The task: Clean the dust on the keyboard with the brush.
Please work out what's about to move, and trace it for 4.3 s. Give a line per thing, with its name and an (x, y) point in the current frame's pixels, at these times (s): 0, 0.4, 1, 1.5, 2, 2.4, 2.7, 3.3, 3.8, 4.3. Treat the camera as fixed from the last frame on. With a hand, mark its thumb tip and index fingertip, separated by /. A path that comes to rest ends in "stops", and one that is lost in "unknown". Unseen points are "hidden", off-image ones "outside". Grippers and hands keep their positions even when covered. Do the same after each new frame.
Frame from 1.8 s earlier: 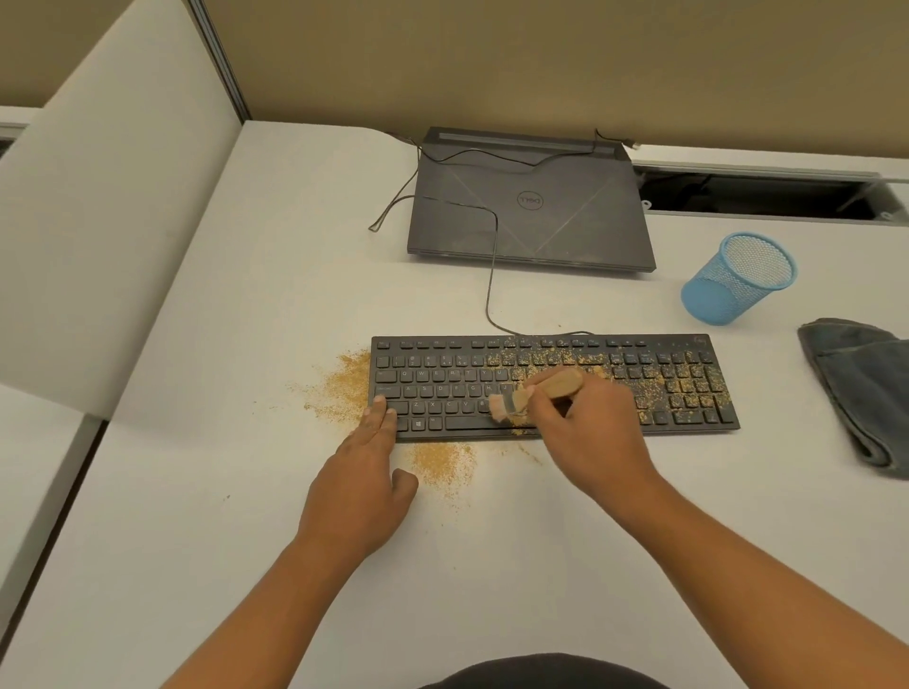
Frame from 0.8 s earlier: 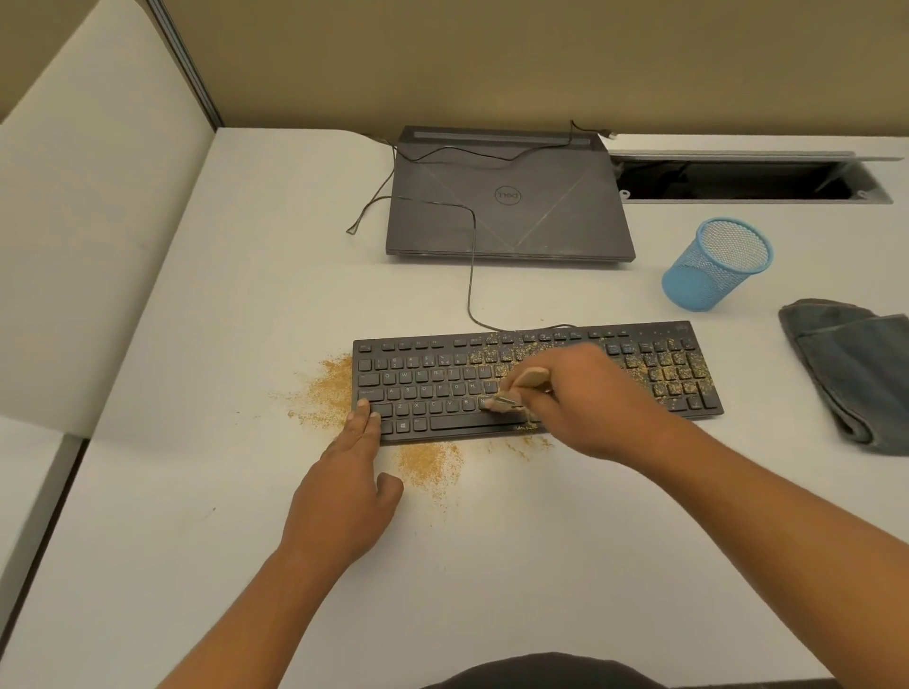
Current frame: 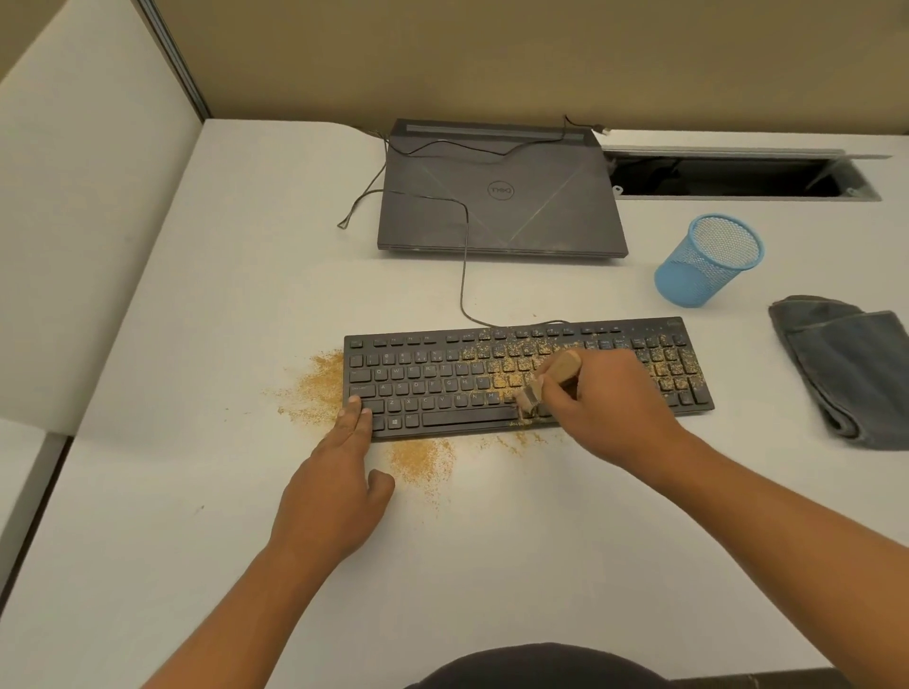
small wooden-handled brush: (547, 382) (547, 394) (560, 384) (561, 382) (538, 313) (529, 297) (509, 296) (474, 295) (393, 316) (358, 314)
right hand: (543, 372)/(540, 395) (544, 383)/(538, 413) (558, 376)/(548, 390) (561, 373)/(553, 395) (540, 305)/(531, 317) (531, 287)/(523, 309) (511, 291)/(497, 304) (478, 289)/(464, 296) (394, 312)/(386, 331) (349, 318)/(346, 331)

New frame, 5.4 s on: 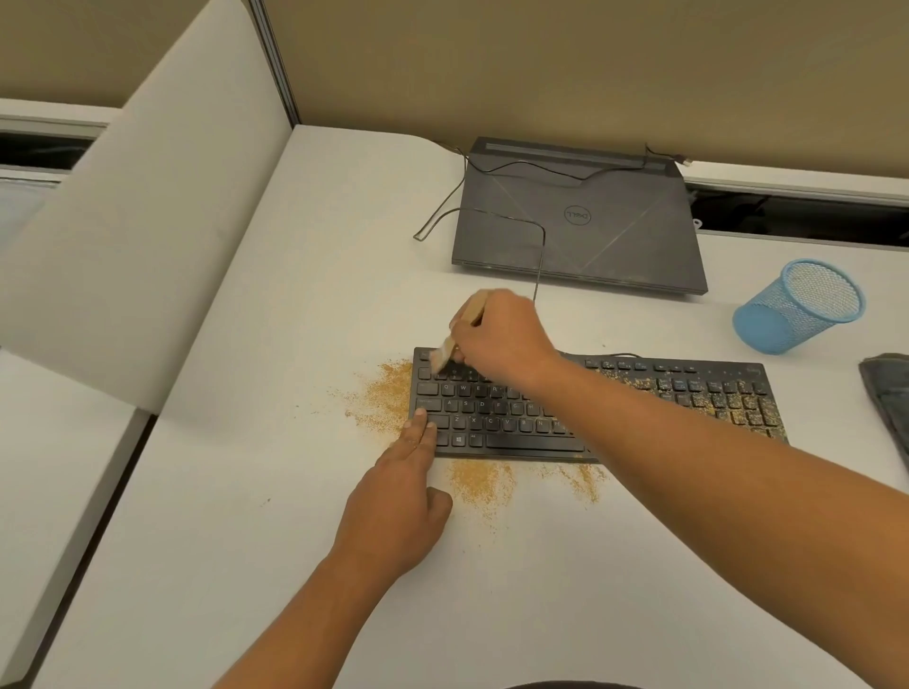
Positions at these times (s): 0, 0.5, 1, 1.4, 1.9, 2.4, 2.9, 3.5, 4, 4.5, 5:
small wooden-handled brush: (459, 332) (458, 340) (482, 354) (544, 358) (522, 349) (507, 354) (505, 347) (509, 372) (517, 384) (532, 358) (549, 358)
right hand: (468, 324)/(452, 342) (460, 334)/(447, 355) (489, 346)/(477, 361) (546, 350)/(534, 362) (518, 344)/(508, 344) (504, 354)/(497, 357) (504, 344)/(520, 357) (507, 373)/(509, 380) (523, 380)/(512, 390) (531, 350)/(532, 362) (542, 354)/(546, 365)

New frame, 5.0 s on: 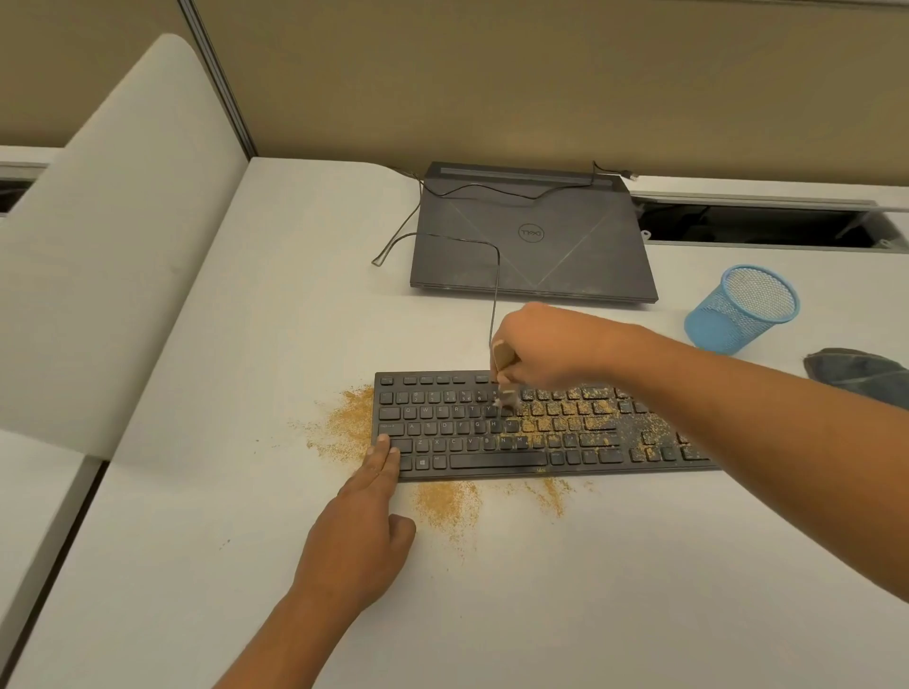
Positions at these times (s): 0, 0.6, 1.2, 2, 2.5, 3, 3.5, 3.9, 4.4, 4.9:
small wooden-handled brush: (504, 375) (477, 387) (476, 387) (522, 401) (538, 388) (521, 396) (523, 404) (527, 420) (494, 411) (519, 422)
right hand: (497, 372)/(502, 382) (473, 382)/(474, 388) (472, 391)/(482, 402) (520, 395)/(523, 411) (534, 382)/(532, 398) (520, 388)/(536, 410) (529, 401)/(549, 424) (530, 410)/(554, 424) (499, 405)/(510, 427) (522, 418)/(539, 434)

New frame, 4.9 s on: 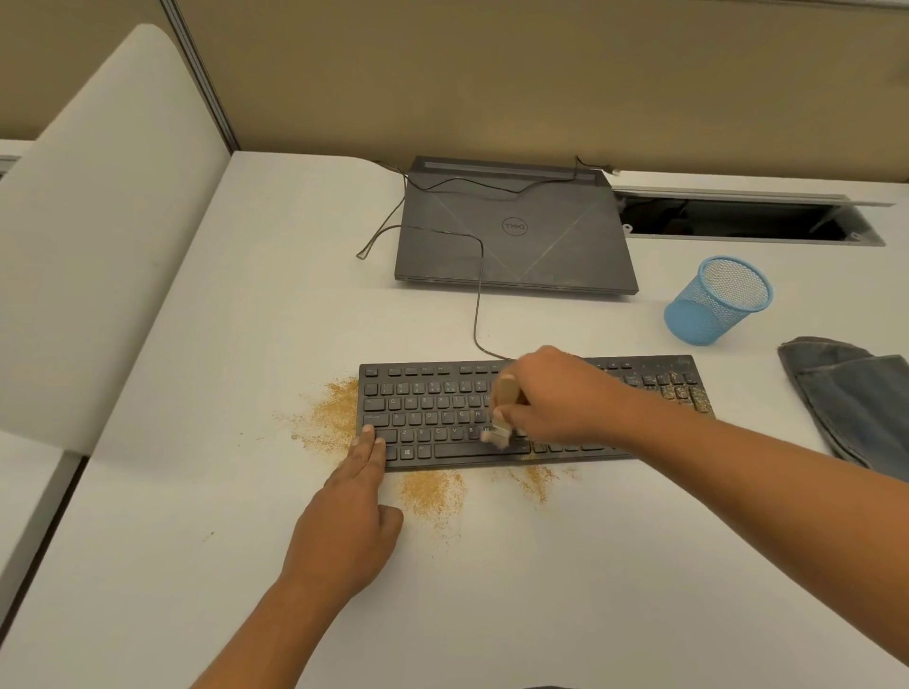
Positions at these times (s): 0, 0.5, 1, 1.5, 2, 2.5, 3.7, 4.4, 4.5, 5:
small wooden-handled brush: (501, 409) (551, 417) (543, 402) (553, 430) (540, 445) (553, 396) (523, 348) (512, 360) (529, 323) (541, 335)
right hand: (504, 405)/(520, 421) (550, 409)/(542, 421) (554, 398)/(565, 428) (550, 424)/(563, 455) (530, 440)/(532, 458) (559, 378)/(553, 413) (531, 339)/(527, 361) (527, 331)/(526, 352) (543, 319)/(537, 335) (541, 329)/(544, 335)

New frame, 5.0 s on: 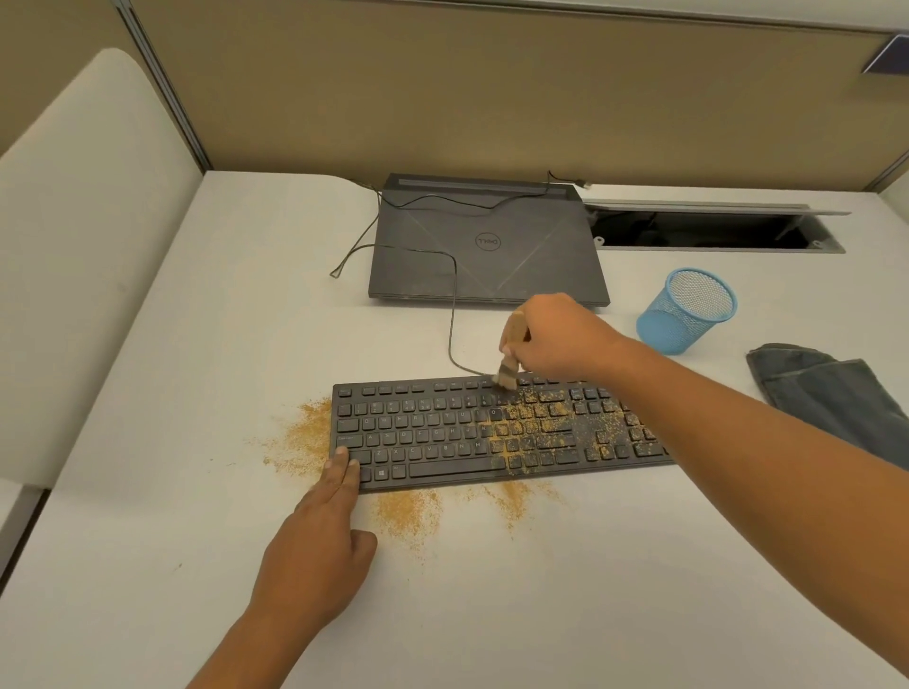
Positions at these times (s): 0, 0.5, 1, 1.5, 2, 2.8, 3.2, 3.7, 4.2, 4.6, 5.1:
small wooden-handled brush: (511, 351) (521, 371) (524, 393) (494, 408) (450, 382) (493, 415) (514, 406) (507, 423) (502, 421) (505, 430) (507, 438)
right hand: (511, 345)/(514, 351) (526, 364)/(520, 385) (528, 386)/(524, 411) (489, 401)/(497, 413) (447, 375)/(452, 382) (493, 405)/(509, 423) (511, 399)/(512, 421) (508, 414)/(520, 444) (503, 417)/(526, 437) (506, 425)/(529, 447) (506, 428)/(522, 458)

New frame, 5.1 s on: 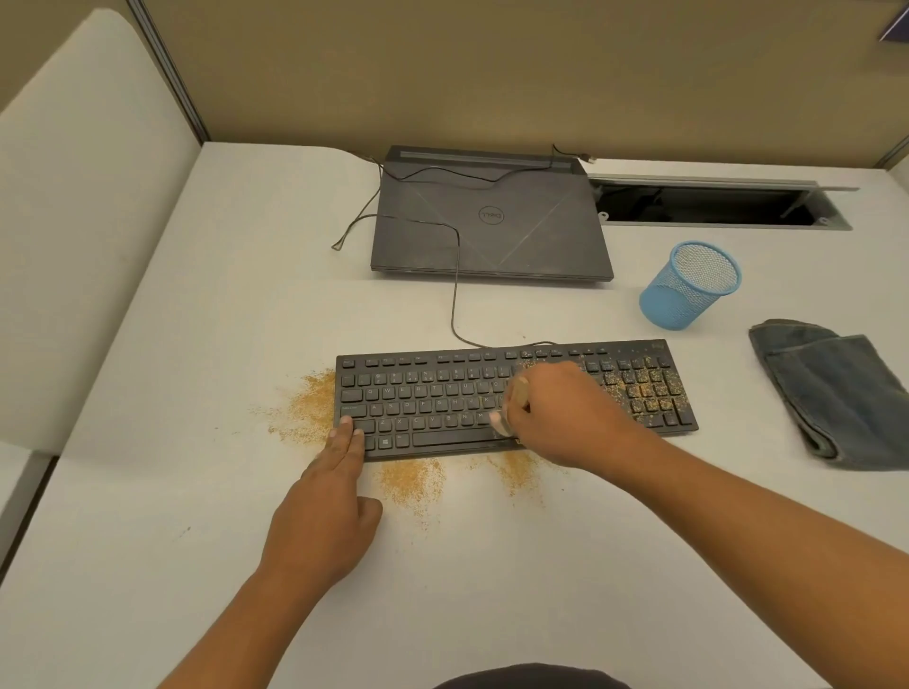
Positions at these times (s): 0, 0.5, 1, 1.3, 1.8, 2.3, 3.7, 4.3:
small wooden-handled brush: (510, 406) (495, 396) (468, 403) (472, 398) (485, 376) (473, 395) (524, 416) (556, 421)
right hand: (509, 396)/(525, 425) (494, 386)/(508, 410) (461, 398)/(474, 422) (472, 394)/(476, 413) (486, 375)/(497, 391) (473, 380)/(492, 392) (528, 405)/(518, 422) (554, 418)/(541, 420)

